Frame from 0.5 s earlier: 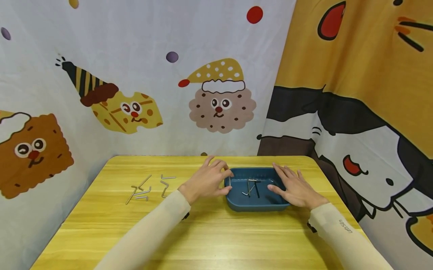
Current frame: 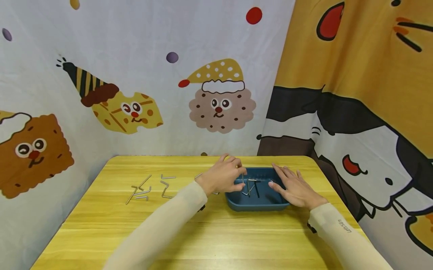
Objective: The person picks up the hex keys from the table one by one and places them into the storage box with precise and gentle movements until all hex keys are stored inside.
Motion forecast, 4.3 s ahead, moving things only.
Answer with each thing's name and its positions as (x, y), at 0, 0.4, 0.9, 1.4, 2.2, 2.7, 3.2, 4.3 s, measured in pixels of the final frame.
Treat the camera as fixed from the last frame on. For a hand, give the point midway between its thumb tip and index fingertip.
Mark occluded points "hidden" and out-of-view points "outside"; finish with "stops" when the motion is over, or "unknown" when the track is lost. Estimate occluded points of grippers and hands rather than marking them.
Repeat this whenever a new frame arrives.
short silver hex key: (243, 178) (257, 181) (269, 185) (268, 191) stops
left hand: (247, 181) (261, 183) (273, 186) (270, 186) (235, 177) (201, 180) (178, 188) (175, 197)

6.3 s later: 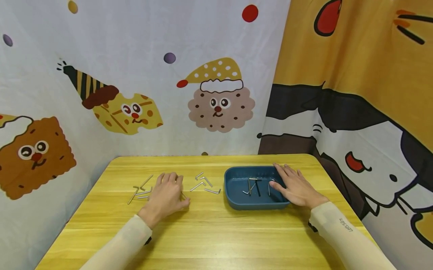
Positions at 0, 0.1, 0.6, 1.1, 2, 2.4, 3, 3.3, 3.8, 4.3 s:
long brass-toned hex key: (183, 195) (185, 194) (195, 191) (205, 189) (223, 185) (230, 183) (237, 181) (237, 181) (242, 182) (247, 185)
left hand: (186, 189) (189, 188) (199, 187) (208, 184) (228, 181) (235, 178) (242, 178) (244, 179) (247, 182) (249, 187)

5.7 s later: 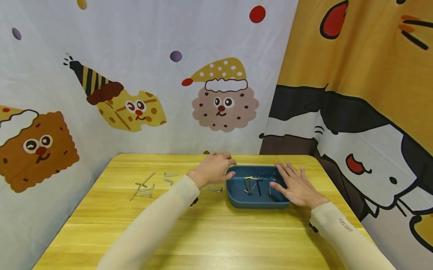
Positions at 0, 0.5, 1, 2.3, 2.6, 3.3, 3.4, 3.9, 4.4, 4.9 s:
silver hex key: hidden hidden (197, 186) (188, 191) (188, 191) (189, 192) (189, 192) (189, 191) (193, 190) (203, 187)
left hand: (238, 171) (213, 177) (203, 186) (191, 193) (192, 193) (193, 193) (194, 193) (195, 193) (197, 190) (208, 186)

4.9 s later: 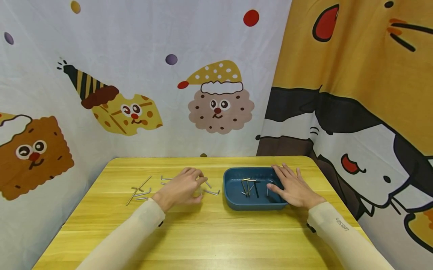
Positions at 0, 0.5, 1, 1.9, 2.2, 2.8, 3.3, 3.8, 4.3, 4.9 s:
silver hex key: (200, 190) (214, 186) (226, 182) (234, 184) (232, 186) (235, 193) stops
left hand: (206, 189) (220, 184) (232, 181) (239, 185) (236, 189) (235, 188) (226, 177) (214, 178) (209, 186) (210, 187)

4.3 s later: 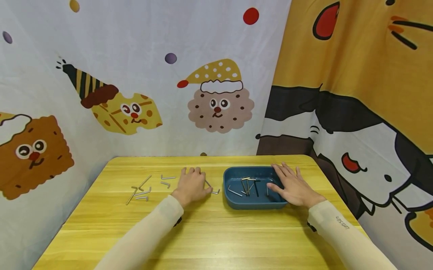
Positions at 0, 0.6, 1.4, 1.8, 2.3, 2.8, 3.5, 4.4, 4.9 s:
silver hex key: (208, 183) (208, 183) (207, 184) (207, 184) (206, 182) (208, 181) (217, 177) (237, 177) (247, 179)
left hand: (209, 185) (210, 187) (209, 185) (208, 185) (207, 183) (208, 182) (218, 176) (238, 179) (248, 180)

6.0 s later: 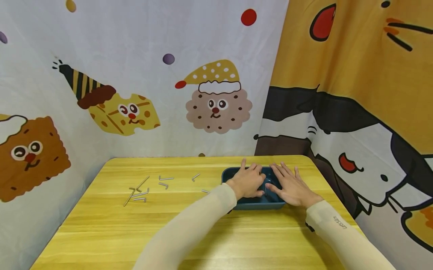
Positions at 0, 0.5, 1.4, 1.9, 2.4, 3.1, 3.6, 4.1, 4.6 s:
left hand: (266, 187) (260, 185) (233, 184) (216, 189) (207, 195) (205, 194) (207, 195) (205, 197) (204, 197)

